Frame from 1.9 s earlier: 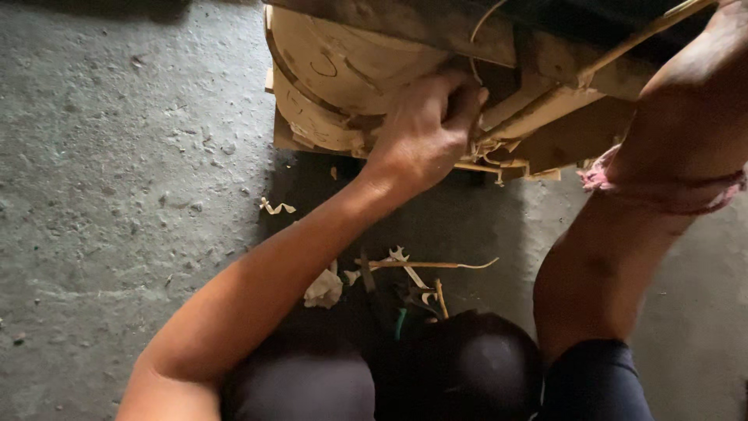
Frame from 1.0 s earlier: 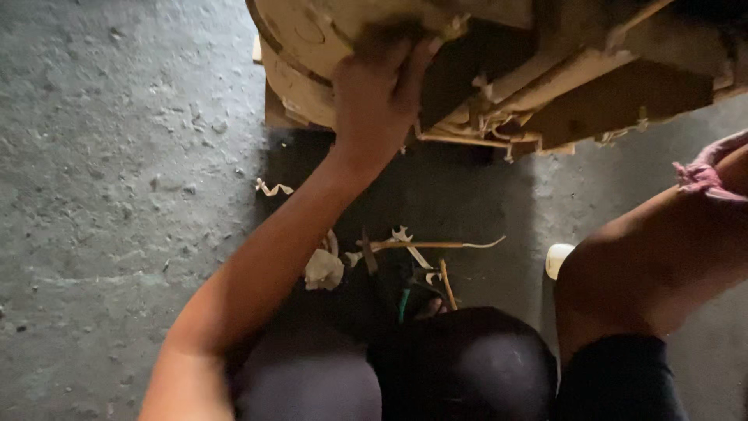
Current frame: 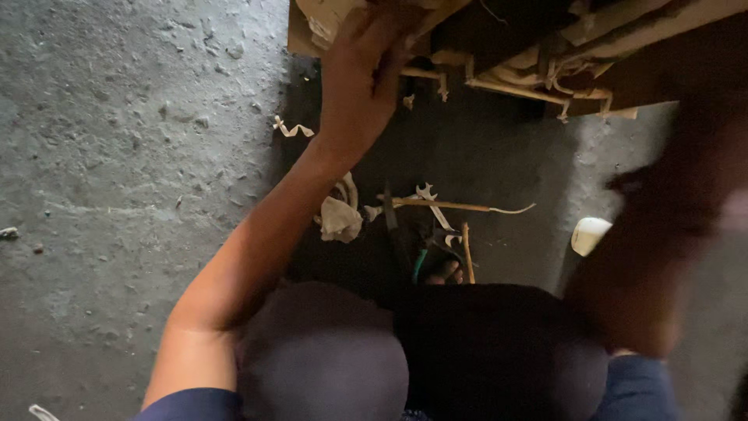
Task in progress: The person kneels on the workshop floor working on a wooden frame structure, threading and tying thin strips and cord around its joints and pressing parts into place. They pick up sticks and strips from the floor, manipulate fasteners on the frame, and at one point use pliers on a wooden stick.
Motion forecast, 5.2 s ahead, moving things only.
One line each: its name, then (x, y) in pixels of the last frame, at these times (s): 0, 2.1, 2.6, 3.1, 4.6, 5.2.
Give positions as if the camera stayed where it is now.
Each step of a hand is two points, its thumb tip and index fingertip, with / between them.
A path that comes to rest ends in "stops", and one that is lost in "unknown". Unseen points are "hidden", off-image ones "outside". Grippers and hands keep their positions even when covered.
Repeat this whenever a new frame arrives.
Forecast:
long tan stick with thin wire end: (438, 16) hidden hidden (377, 209) (358, 156) (420, 185)
right hand: (708, 35)/(688, 26) (645, 45)/(672, 29) (551, 42)/(572, 29) (427, 202)/(441, 211) (402, 230)/(403, 212) (676, 406)/(659, 397)

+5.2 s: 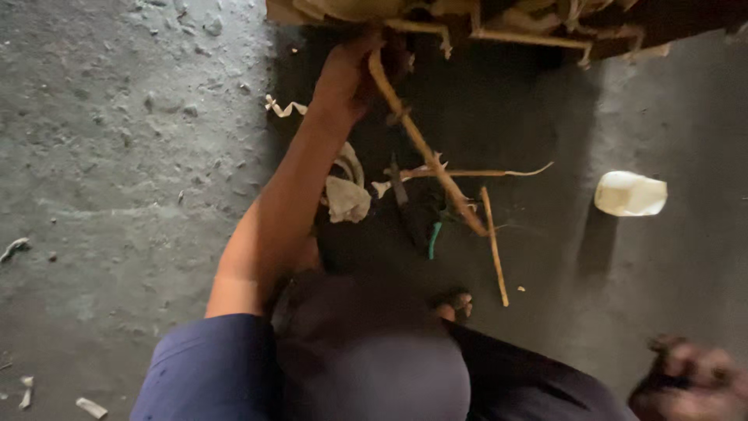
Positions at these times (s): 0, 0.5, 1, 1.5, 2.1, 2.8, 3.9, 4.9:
long tan stick with thin wire end: (427, 152) (461, 139) (477, 153) (437, 145) (433, 153) (401, 102) outside outside
left hand: (377, 30)/(390, 31) (370, 24)/(392, 28) (391, 59)/(385, 47) (546, 245)/(596, 231) (523, 237)/(560, 242) (511, 207)/(511, 211) (371, 29)/(366, 7) (404, 24)/(399, 34)

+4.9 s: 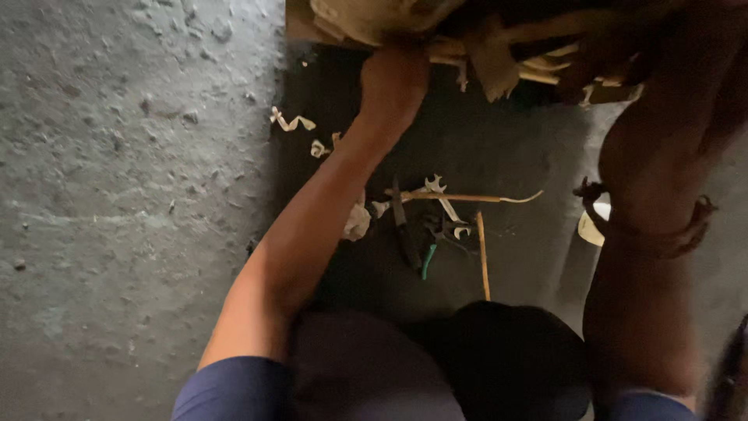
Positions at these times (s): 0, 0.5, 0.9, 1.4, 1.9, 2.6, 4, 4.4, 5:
long tan stick with thin wire end: (547, 26) (488, 41) (512, 39) (547, 36) (634, 78) (511, 37) hidden hidden (482, 46)
left hand: (415, 53)/(409, 62) (419, 60)/(424, 43) (418, 48)/(430, 34) outside (470, 31)/(431, 24) (428, 39)/(450, 4) (416, 30)/(415, 29) (443, 32)/(424, 33) (429, 49)/(434, 22)
right hand: (685, 45)/(637, 34) (662, 58)/(640, 38) unknown

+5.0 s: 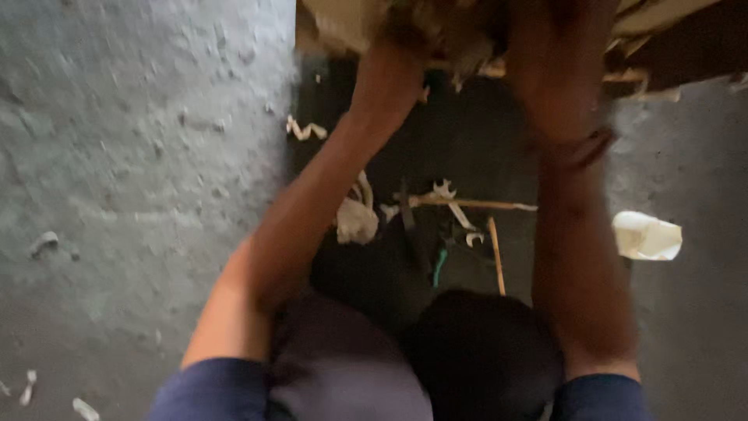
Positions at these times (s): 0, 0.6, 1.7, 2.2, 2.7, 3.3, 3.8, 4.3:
long tan stick with thin wire end: (473, 49) outside (467, 38) hidden hidden (441, 30) hidden hidden
left hand: (428, 58)/(431, 33) (433, 88)/(420, 85) (442, 35)/(447, 5) (425, 63)/(417, 64) (424, 60)/(418, 59) (425, 55)/(418, 43) (511, 48)/(510, 1) unknown
right hand: outside (510, 41)/outside (494, 44)/(523, 12) unknown

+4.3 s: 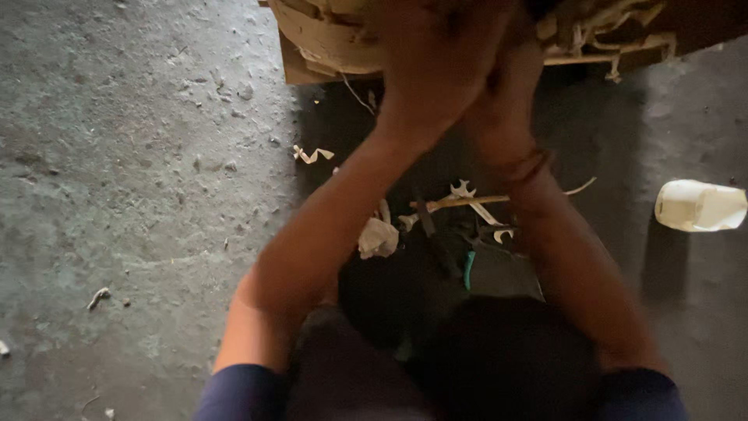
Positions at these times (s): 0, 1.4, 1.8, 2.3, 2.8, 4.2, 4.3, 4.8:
right hand: (453, 39)/(468, 43) (521, 73)/(526, 70) (535, 45)/(535, 45) (520, 27)/(514, 30) (522, 50)/(516, 44) (521, 76)/(552, 38) (527, 77)/(552, 42) (511, 69)/(534, 44)

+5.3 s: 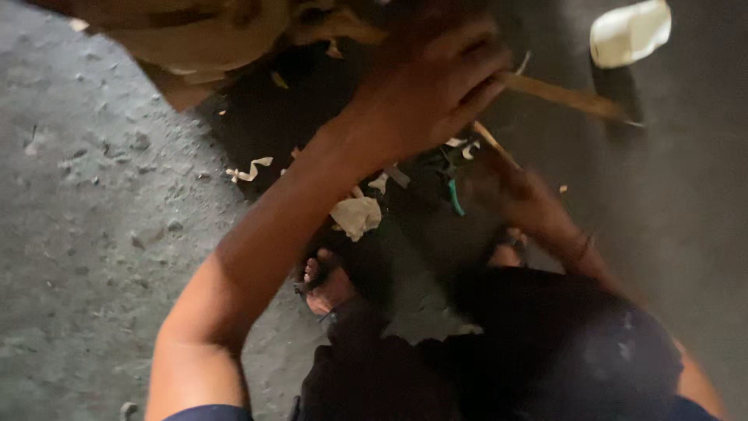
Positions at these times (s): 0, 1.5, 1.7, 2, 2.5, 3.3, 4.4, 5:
long tan stick with thin wire end: (520, 84) (395, 153) (394, 140) (413, 127) (438, 132) (454, 128) (463, 111) (458, 90)
dark-handled knife: (401, 179) (401, 179) (401, 179) (401, 179) (403, 187) (488, 153) (473, 128) (461, 118)
left hand: (498, 82)/(498, 59) (369, 151)/(368, 131) (373, 142)/(370, 124) (397, 132)/(389, 124) (424, 141)/(420, 122) (445, 134)/(433, 124) (455, 106)/(444, 104) (451, 98)/(447, 93)

